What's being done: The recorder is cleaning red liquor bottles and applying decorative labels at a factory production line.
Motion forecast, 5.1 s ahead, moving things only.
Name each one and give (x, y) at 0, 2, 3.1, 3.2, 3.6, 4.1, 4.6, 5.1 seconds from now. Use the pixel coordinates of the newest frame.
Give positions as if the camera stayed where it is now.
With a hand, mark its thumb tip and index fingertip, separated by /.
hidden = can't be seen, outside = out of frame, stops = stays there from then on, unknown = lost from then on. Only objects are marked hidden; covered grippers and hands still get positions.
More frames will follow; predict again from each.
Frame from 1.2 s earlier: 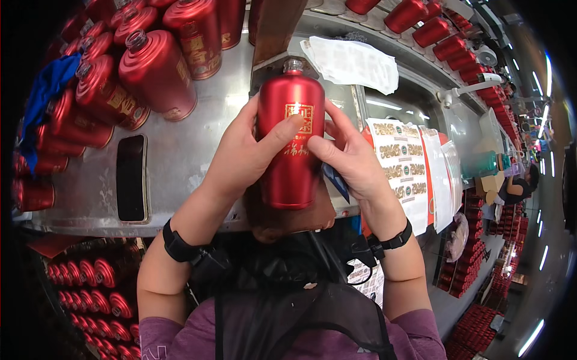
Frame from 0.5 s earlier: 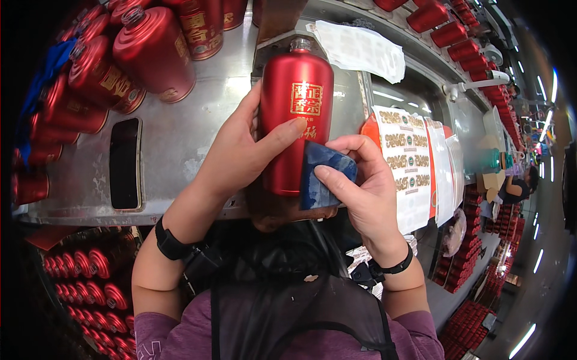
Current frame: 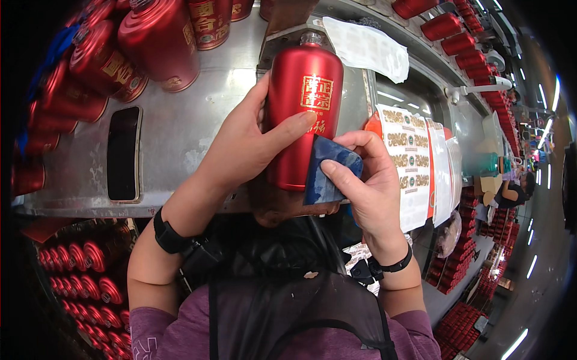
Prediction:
red liquor bottle: (303, 114) (300, 118) (289, 111) (286, 112) (291, 113) (301, 113) stops
blue squeegee card: (331, 171) (358, 29) (450, 183) (442, 178) (426, 142) (433, 132) (419, 267) (364, 198)
gold dragon label: (406, 119) (406, 119) (406, 119) (406, 119) (400, 119) (409, 109) (365, 249) (308, 164)
left hand: (314, 117)/(298, 76) (297, 203)/(263, 107) (281, 178)/(248, 105) (279, 179)/(244, 105) (275, 179)/(252, 105) (281, 182)/(269, 97) (331, 275)/(353, 220) (263, 157)/(262, 154)
right hand: (327, 168)/(335, 142) (306, 127)/(291, 107) (453, 151)/(442, 164) (439, 148)/(431, 160) (405, 128)/(403, 110) (422, 109)/(424, 106) (383, 242)/(384, 225) (333, 162)/(332, 160)

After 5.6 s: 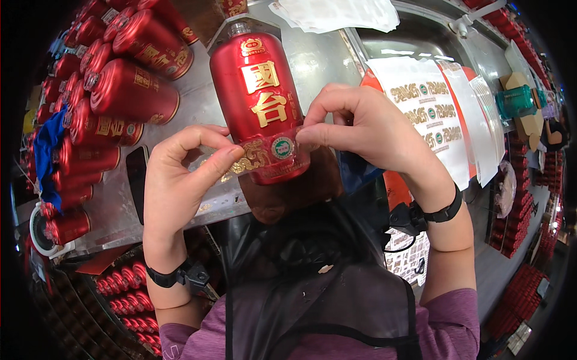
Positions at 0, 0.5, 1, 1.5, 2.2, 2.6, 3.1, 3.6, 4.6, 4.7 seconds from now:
blue squeegee card: (358, 169) (356, 166) (354, 165) (357, 161) (354, 158) (352, 157) (352, 155) (349, 181) (344, 190) (344, 190)
left hand: (235, 157)/(231, 150) (233, 150)/(230, 146) (233, 151)/(230, 145) (220, 145)/(209, 112) (266, 145)/(219, 92) (273, 147)/(224, 89) (268, 147)/(223, 88) (256, 161)/(235, 113) (277, 154)/(259, 114) (277, 154)/(259, 114)
right hand: (304, 138)/(313, 134) (299, 134)/(309, 130) (297, 136)/(306, 129) (303, 133)/(313, 127) (299, 133)/(308, 129) (299, 134)/(308, 131) (298, 129)/(306, 127) (300, 141)/(298, 95) (290, 167)/(292, 96) (291, 167)/(292, 96)

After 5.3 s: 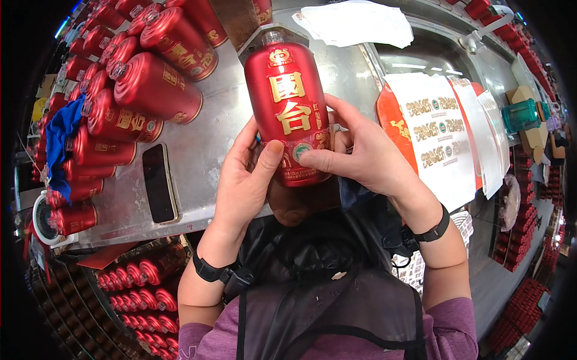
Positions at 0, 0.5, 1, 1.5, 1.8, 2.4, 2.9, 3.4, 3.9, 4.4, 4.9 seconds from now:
blue squeegee card: (355, 191) (366, 181) (364, 185) (360, 186) (361, 186) (356, 184) (342, 126) (342, 124) (377, 89) (366, 113) (401, 107)
gold dragon label: (301, 152) (302, 153) (292, 153) (292, 153) (293, 152) (290, 151) (286, 152) (291, 154) (293, 152) (300, 157) (305, 151)
left hand: (281, 140)/(273, 108) (322, 190)/(246, 100) (290, 153)/(254, 105) (288, 150)/(266, 102) (286, 146)/(270, 108) (280, 146)/(273, 112) (299, 181)/(240, 102) (297, 178)/(238, 100) (303, 179)/(244, 99) (307, 174)/(239, 103) (299, 174)/(244, 96)
right hand: (301, 160)/(320, 106) (317, 144)/(314, 105) (320, 150)/(316, 103) (317, 142)/(317, 106) (320, 142)/(316, 107) (323, 134)/(313, 108) (345, 132)/(338, 124) (341, 132)/(335, 120) (364, 104)/(362, 86) (371, 95)/(362, 78) (397, 112)/(397, 92)

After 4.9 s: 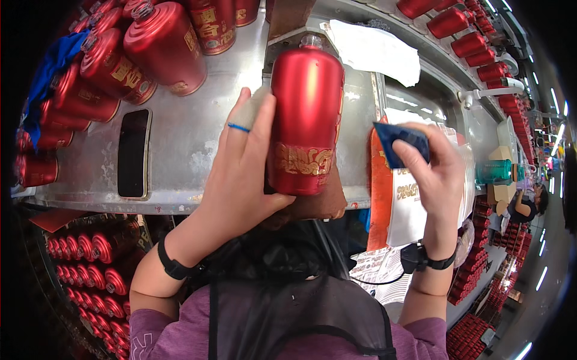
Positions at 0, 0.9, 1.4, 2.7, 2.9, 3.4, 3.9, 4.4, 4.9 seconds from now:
blue squeegee card: (400, 144) (389, 192) (372, 182) (283, 186) (333, 146) (325, 149) (361, 146) (306, 201) (308, 185)
left hand: (287, 179)/(267, 89) (290, 155)/(281, 111) (298, 184)/(271, 109) (302, 190)/(273, 107) (300, 202)/(272, 113) (297, 190)/(275, 109) (310, 190)/(272, 98) (311, 186)/(280, 96) (312, 189)/(282, 95)
right hand: (395, 148)/(400, 130) (385, 199)/(397, 166) (367, 191)/(379, 171) (307, 209)/(296, 184) (348, 160)/(335, 136) (340, 159)/(321, 140) (353, 166)/(336, 149) (338, 196)/(318, 179) (334, 200)/(313, 174)

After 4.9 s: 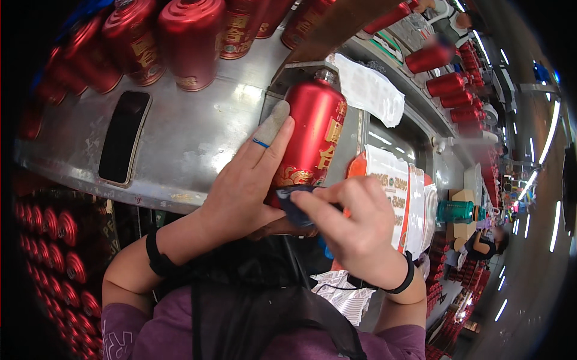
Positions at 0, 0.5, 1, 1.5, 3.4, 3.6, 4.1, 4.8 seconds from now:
red liquor bottle: (309, 139) (308, 140) (304, 144) (305, 143) (288, 141) (293, 142) (303, 143) (305, 144)
blue squeegee card: (299, 203) (297, 209) (325, 200) (312, 199) (354, 176) (296, 205) (286, 232) (316, 201)
gold dragon label: (298, 177) (298, 181) (298, 185) (290, 180) (271, 178) (283, 180) (302, 183) (295, 177)
left hand: (296, 207)/(292, 118) (297, 212)/(288, 120) (287, 208)/(278, 119) (284, 206)/(273, 115) (267, 203)/(269, 129) (271, 205)/(264, 125) (278, 201)/(281, 119) (282, 201)/(282, 122)
right hand: (319, 220)/(307, 194) (317, 227)/(304, 202) (329, 210)/(324, 188) (331, 211)/(320, 192) (344, 185)/(351, 168) (315, 218)/(313, 199) (299, 243)/(291, 226) (328, 211)/(321, 189)

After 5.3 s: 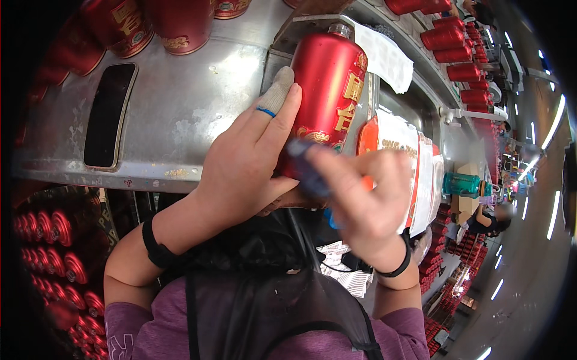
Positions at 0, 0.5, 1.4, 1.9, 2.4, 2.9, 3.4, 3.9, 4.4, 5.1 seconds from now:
red liquor bottle: (323, 101) (318, 101) (310, 96) (325, 108) (305, 92) (313, 100) stops
blue squeegee card: (307, 166) (356, 150) (351, 142) (387, 159) (410, 238) (412, 233) (413, 231) (413, 233) hidden hidden
gold dragon label: (315, 138) (312, 145) (301, 135) (321, 143) (300, 128) (308, 135) (306, 136) (311, 138) stops
left hand: (290, 174)/(301, 85) (281, 167)/(278, 79) (255, 157)/(278, 110) (234, 144)/(255, 89) (222, 136)/(228, 71) (230, 141)/(235, 75) (229, 138)/(234, 79) (215, 145)/(225, 83) (363, 231)/(387, 149) (280, 210)/(282, 204)
right hand: (326, 187)/(320, 156) (343, 153)/(349, 146) (342, 154)/(346, 142) (388, 164)/(397, 151) (426, 226)/(416, 226) (423, 216)/(417, 220) (424, 214)/(417, 220) (418, 221)/(417, 223) (426, 219)/(428, 214) (395, 202)/(400, 188)

